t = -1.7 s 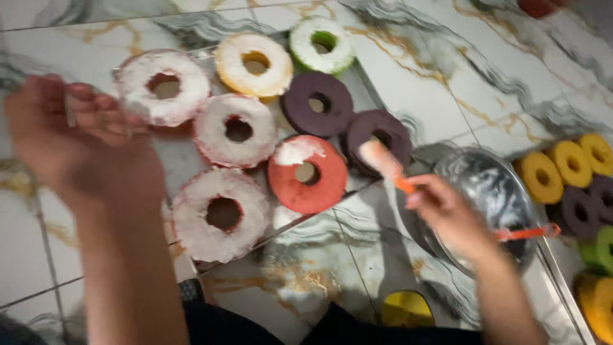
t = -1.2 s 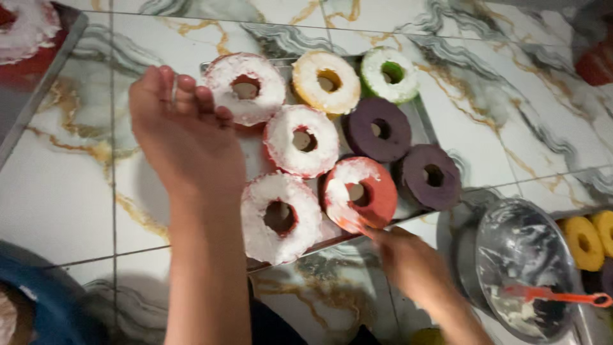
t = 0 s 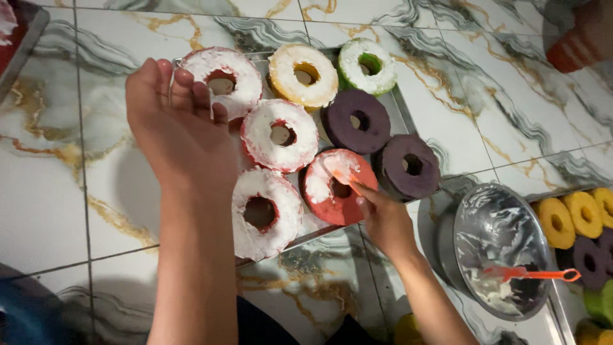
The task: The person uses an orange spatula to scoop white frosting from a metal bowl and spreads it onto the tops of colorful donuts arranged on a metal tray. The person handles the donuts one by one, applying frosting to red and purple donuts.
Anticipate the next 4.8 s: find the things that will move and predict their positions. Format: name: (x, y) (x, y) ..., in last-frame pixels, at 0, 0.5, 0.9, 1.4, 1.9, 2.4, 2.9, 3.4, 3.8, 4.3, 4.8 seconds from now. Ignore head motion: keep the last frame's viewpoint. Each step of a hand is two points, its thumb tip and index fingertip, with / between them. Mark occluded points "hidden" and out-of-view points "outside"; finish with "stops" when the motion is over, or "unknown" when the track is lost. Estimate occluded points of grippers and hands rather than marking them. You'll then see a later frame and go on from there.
orange spatula: (352, 183) (523, 215) (478, 241) (450, 235) (468, 225) (341, 199) (332, 193) (347, 197) (343, 237) (352, 227) (474, 240)
metal tray of frosted and purple donuts: (302, 142) (302, 142) (286, 128) (288, 129) stops
left hand: (148, 69)/(163, 72) (311, 101)/(313, 111) (306, 215)/(304, 211) (300, 211)/(299, 213) (301, 231)/(296, 216) (203, 123)/(202, 108) (187, 115)/(190, 106) (179, 111)/(183, 108) (180, 109)/(188, 115) (187, 106)/(192, 119) (201, 100)/(203, 109)
right hand: (359, 201)/(354, 181) (534, 235)/(526, 223) (491, 250)/(483, 244) (460, 236)/(450, 233) (490, 236)/(473, 224) (359, 217)/(354, 206) (342, 211)/(337, 201) (360, 221)/(356, 208) (359, 254)/(352, 244) (371, 245)/(357, 235) (481, 244)/(487, 254)

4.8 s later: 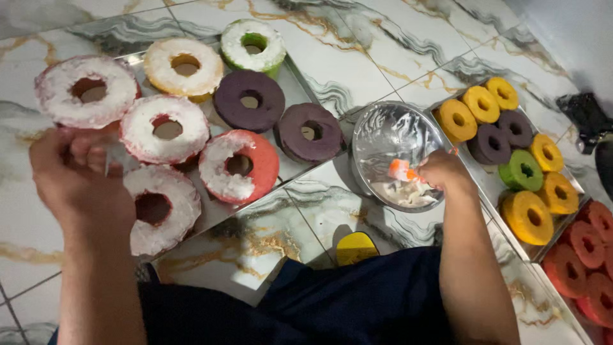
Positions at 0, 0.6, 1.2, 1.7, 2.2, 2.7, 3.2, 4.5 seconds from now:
orange spatula: (411, 173) (386, 183) (408, 148) (322, 178) (263, 199) (266, 197) (270, 185) (268, 151)
left hand: (51, 134)/(61, 142) (52, 137)/(67, 145) (47, 140)/(61, 146) (33, 137)/(58, 137) (32, 138)/(56, 136) (31, 141)/(57, 137) (48, 141)/(71, 138) (47, 141)/(69, 137)
right hand: (417, 174)/(425, 182) (391, 180)/(391, 183) (423, 150)/(416, 151) (335, 190)/(327, 180) (282, 205)/(272, 192) (279, 207)/(270, 194) (280, 200)/(272, 187) (279, 162)/(273, 156)

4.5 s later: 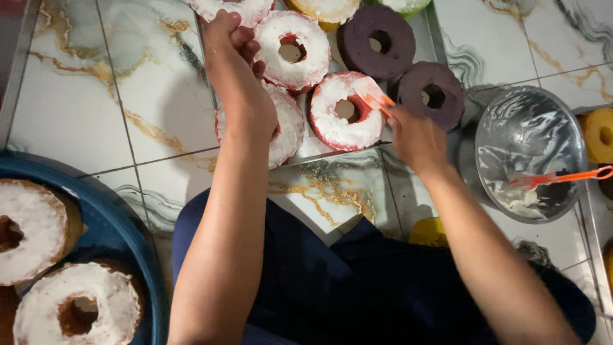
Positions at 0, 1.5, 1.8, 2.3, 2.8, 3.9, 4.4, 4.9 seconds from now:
orange spatula: (384, 105) (365, 144) (404, 136) (352, 126) (376, 111) (497, 164) (401, 115) (382, 107)
left hand: (223, 17)/(236, 21) (225, 24)/(237, 27) (222, 25)/(235, 29) (223, 27)/(235, 29) (221, 25)/(235, 27) (237, 23)/(244, 33) (229, 26)/(242, 31) (232, 29)/(245, 32)
right hand: (392, 121)/(387, 112) (377, 171)/(362, 151) (403, 160)/(401, 143) (369, 152)/(352, 135) (385, 134)/(375, 120) (512, 167)/(501, 168) (412, 142)/(408, 125) (393, 135)/(382, 112)

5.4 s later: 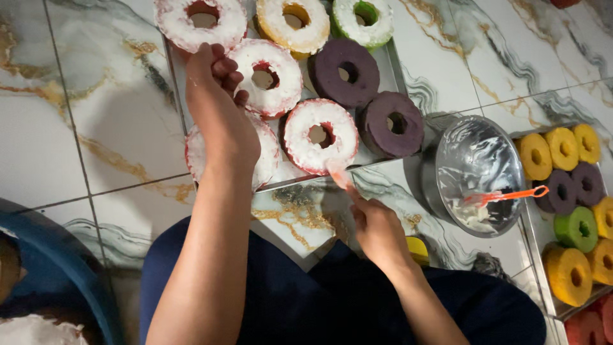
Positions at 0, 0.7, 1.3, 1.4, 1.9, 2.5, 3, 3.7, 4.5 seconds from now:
orange spatula: (349, 187) (371, 145) (342, 181) (365, 166) (307, 145) (323, 193) (311, 183) (349, 165) (361, 138)
right hand: (360, 208)/(351, 182) (381, 173)/(365, 149) (350, 212)/(349, 191) (362, 189)/(364, 174) (320, 155)/(316, 142) (335, 220)/(328, 204) (310, 206)/(310, 196) (348, 188)/(350, 174) (359, 157)/(360, 145)

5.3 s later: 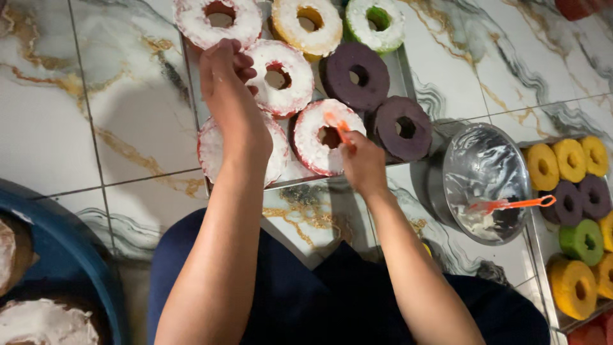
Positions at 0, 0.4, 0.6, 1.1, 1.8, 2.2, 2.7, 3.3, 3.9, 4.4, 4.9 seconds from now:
orange spatula: (341, 131) (359, 182) (375, 162) (425, 158) (474, 189) (439, 172) (455, 173) (441, 170) (474, 174) (436, 163) (388, 96)
metal tray of frosted and purple donuts: (303, 89) (303, 89) (303, 89) (303, 89) (302, 73) (273, 62) (297, 88) (315, 92) stops
left hand: (221, 48)/(236, 49) (219, 47)/(232, 50) (224, 51)/(235, 51) (314, 146)/(301, 149) (277, 176)/(270, 173) (219, 172)/(213, 163) (250, 193)/(239, 184) (333, 231)/(335, 211) (344, 215)/(342, 193) (352, 219)/(349, 200) (383, 259)/(376, 252)
right hand: (344, 143)/(345, 133) (369, 206)/(362, 189) (375, 184)/(375, 173) (432, 174)/(435, 164) (483, 197)/(477, 194) (448, 174)/(443, 168) (471, 181)/(460, 178) (449, 172)/(441, 171) (491, 181)/(478, 186) (440, 176)/(433, 175) (395, 118)/(391, 98)

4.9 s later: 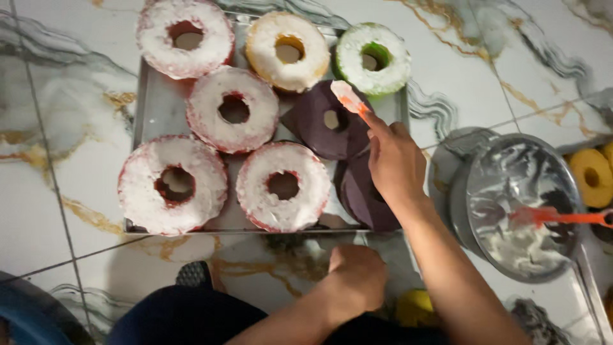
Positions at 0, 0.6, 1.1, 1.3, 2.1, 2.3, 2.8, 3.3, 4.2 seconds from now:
orange spatula: (363, 111) (322, 118) (483, 149) (512, 225) (514, 215) (505, 187) (333, 135) (332, 133) (510, 177)
left hand: (375, 292)/(370, 282) (371, 296)/(371, 290) (364, 283)/(359, 276) (374, 278)/(363, 265) (371, 277)/(363, 261) (364, 278)/(360, 274) (365, 299)/(367, 290) (372, 299)/(375, 291) (370, 281)/(369, 273)
right hand: (374, 135)/(367, 113) (341, 138)/(329, 118) (496, 167)/(492, 159) (536, 241)/(528, 232) (536, 221)/(538, 236) (527, 196)/(512, 192) (348, 152)/(336, 139) (346, 150)/(336, 137) (522, 184)/(523, 180)

